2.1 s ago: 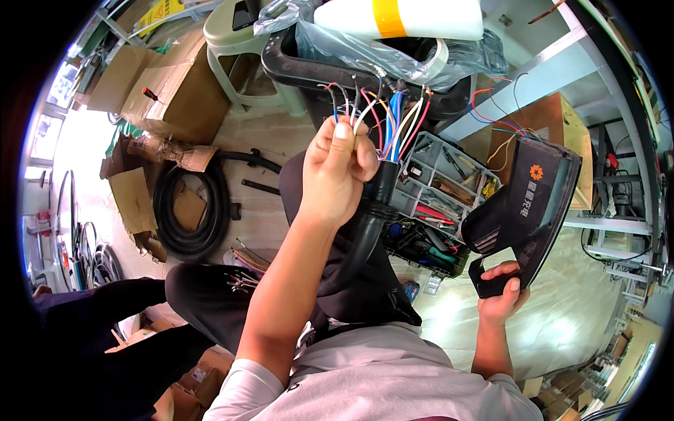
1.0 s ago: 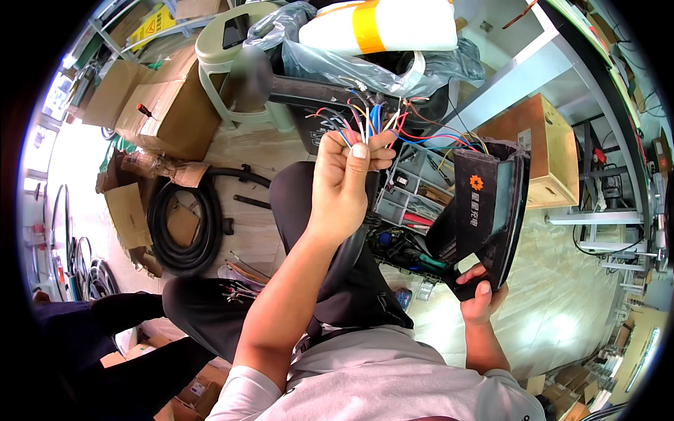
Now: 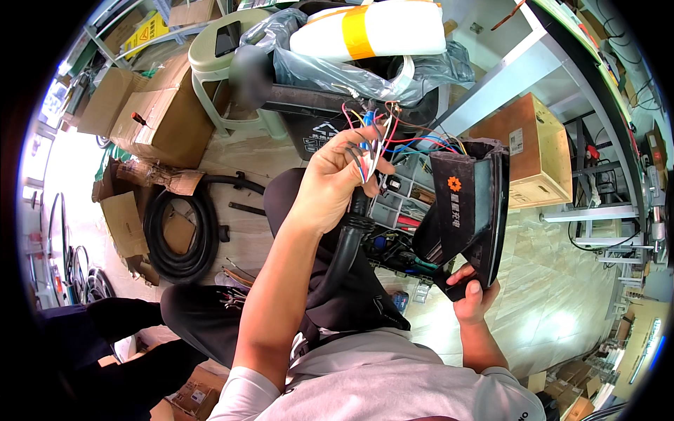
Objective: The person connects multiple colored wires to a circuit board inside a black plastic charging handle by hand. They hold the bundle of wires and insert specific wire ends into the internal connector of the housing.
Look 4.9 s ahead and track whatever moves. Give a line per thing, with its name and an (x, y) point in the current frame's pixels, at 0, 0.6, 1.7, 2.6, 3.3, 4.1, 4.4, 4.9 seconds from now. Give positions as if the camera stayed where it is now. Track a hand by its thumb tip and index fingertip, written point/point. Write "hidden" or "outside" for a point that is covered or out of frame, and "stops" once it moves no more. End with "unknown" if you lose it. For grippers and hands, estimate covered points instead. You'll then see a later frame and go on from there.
black plastic charging handle housing: (467, 210) (460, 209) (370, 262) (328, 279) (329, 279) stops
thick black cable with colored wires: (363, 181) (365, 179) (349, 172) (330, 168) (328, 158) stops
left hand: (371, 151)/(374, 134) (376, 158)/(372, 154) (316, 121)/(321, 130) (297, 129)/(302, 138) (294, 127)/(306, 138) (293, 124)/(301, 142) (292, 122)/(300, 140) (299, 127)/(306, 132)
right hand: (473, 285)/(464, 272) (473, 282)/(461, 269) (400, 326)/(396, 314) (375, 289)/(359, 243) (309, 146)/(311, 159) (316, 144)/(315, 152) (341, 131)/(330, 146) (317, 142)/(312, 156)

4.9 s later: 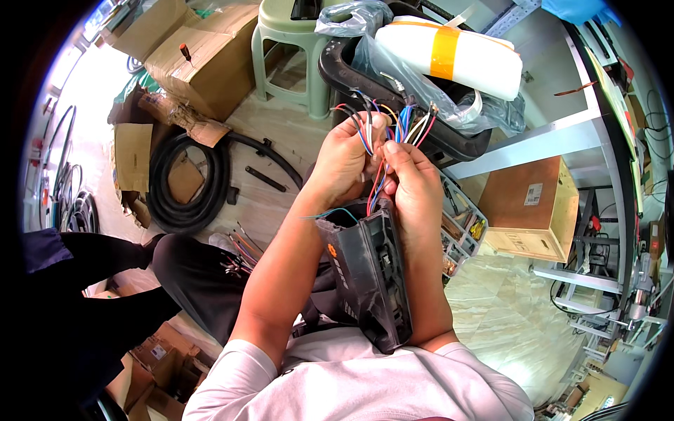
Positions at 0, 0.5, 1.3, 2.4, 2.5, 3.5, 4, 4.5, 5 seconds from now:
black plastic charging handle housing: (369, 272) (369, 268) (367, 271) (355, 273) (354, 273) (356, 266) (359, 261) stops
left hand: (378, 120)/(382, 128) (361, 122)/(371, 123) (362, 126)/(374, 128) (377, 146)/(378, 140) (378, 149)/(379, 142) (355, 135)/(360, 131) (353, 132)/(359, 133) (376, 145)/(379, 139) (355, 131)/(362, 135)
right hand: (395, 142)/(385, 152) (410, 142)/(395, 147) (421, 147)/(404, 146) (392, 151)/(390, 150) (393, 149)/(392, 148) (404, 144)/(392, 145) (399, 140)/(387, 142) (404, 141)/(391, 141) (411, 141)/(395, 141)

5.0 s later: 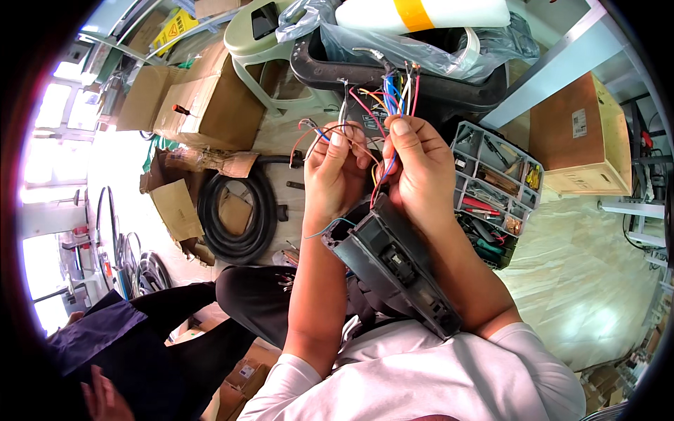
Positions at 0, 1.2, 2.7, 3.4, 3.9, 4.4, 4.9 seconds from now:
left hand: (340, 131)/(351, 131) (370, 138)/(373, 142) (335, 127)/(347, 124) (342, 134)/(355, 109) (344, 135)/(352, 125) (347, 160)/(354, 161) (329, 163)/(339, 167)
right hand: (402, 119)/(387, 124) (406, 122)/(391, 126) (404, 121)/(390, 124) (416, 120)/(401, 123) (417, 120)/(402, 123) (410, 127)/(396, 128) (396, 138)/(384, 136)

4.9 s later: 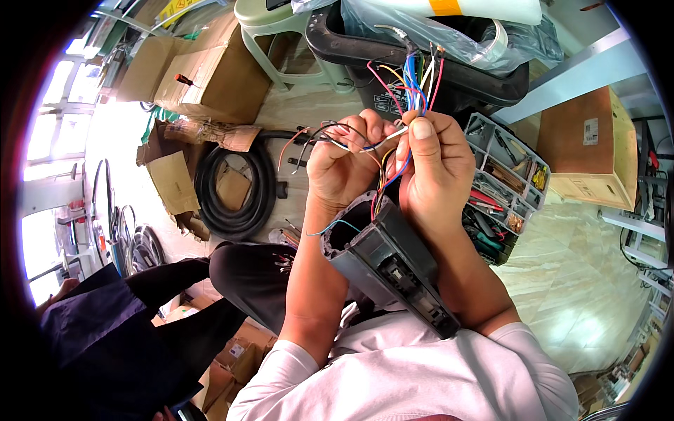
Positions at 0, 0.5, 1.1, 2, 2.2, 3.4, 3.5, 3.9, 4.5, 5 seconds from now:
black plastic charging handle housing: (388, 263) (394, 263) (398, 263) (391, 269) (392, 268) (401, 262) (402, 262) (397, 265) (393, 268) (389, 269)
left hand: (344, 141)/(354, 147) (365, 108)/(372, 102) (361, 105)/(371, 101) (388, 123)/(384, 137) (390, 131)/(391, 130) (405, 139)/(406, 130) (406, 136)/(404, 129) (406, 117)/(405, 115) (392, 118)/(403, 115) (387, 125)/(397, 117)
right hand: (421, 123)/(407, 118) (431, 114)/(418, 112) (433, 115)/(420, 113) (403, 126)/(408, 110) (402, 125)/(408, 107) (432, 118)/(430, 111) (433, 117)/(431, 109) (424, 122)/(431, 111) (415, 115)/(410, 122) (404, 114)/(401, 135)

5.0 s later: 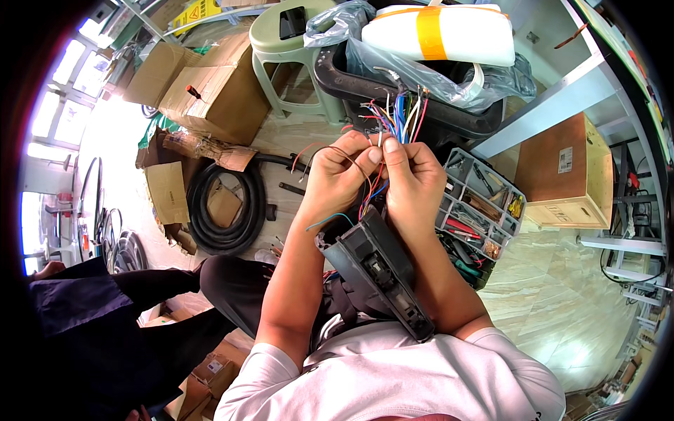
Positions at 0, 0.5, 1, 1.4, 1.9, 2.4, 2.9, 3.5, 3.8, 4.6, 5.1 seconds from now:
black plastic charging handle housing: (375, 272) (373, 272) (376, 276) (373, 275) (375, 276) (375, 271) (382, 269) (382, 264) (383, 263) (389, 263) (388, 263)
left hand: (378, 150)/(386, 144) (368, 142)/(381, 151) (368, 142)/(385, 144) (359, 139)/(371, 148) (363, 139)/(373, 148) (354, 133)/(369, 144) (338, 129)/(355, 141) (334, 130)/(352, 143) (334, 129)/(352, 141) (333, 130)/(351, 141) (331, 130)/(350, 137)
right hand: (392, 142)/(389, 159) (376, 147)/(383, 160) (369, 155)/(376, 159) (375, 159)/(377, 162) (384, 158)/(386, 160) (392, 155)/(389, 153) (387, 156)/(390, 144) (404, 133)/(404, 135) (408, 132)/(405, 135) (409, 127)/(407, 128) (402, 117)/(396, 127)

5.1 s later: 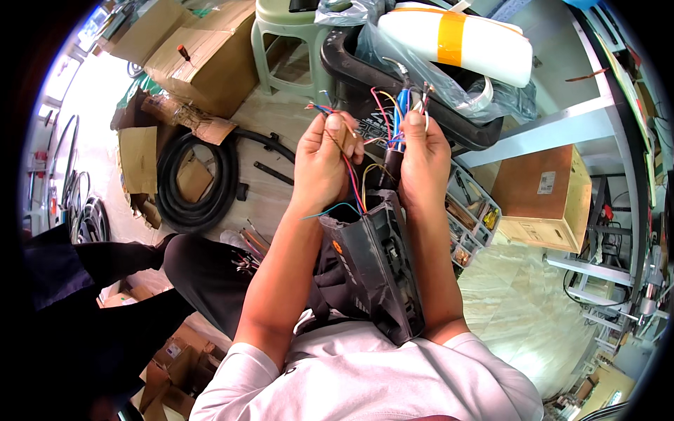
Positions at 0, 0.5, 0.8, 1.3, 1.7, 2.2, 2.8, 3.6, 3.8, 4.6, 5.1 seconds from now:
black plastic charging handle housing: (375, 263) (385, 256) (385, 257) (383, 261) (377, 261) (382, 261) (385, 260) stops
left hand: (335, 113)/(353, 124) (330, 112)/(349, 125) (329, 112)/(348, 124) (349, 107)/(360, 124) (371, 113)/(370, 127) (351, 106)/(362, 122) (330, 111)/(347, 122) (320, 118)/(339, 130) (347, 119)/(359, 137) (325, 120)/(341, 132) (324, 115)/(341, 119)
right hand: (410, 113)/(400, 122) (440, 125)/(421, 120) (441, 126)/(422, 122) (407, 137)/(405, 139) (376, 134)/(374, 115) (412, 119)/(393, 123) (442, 120)/(418, 124) (453, 123)/(438, 133) stops

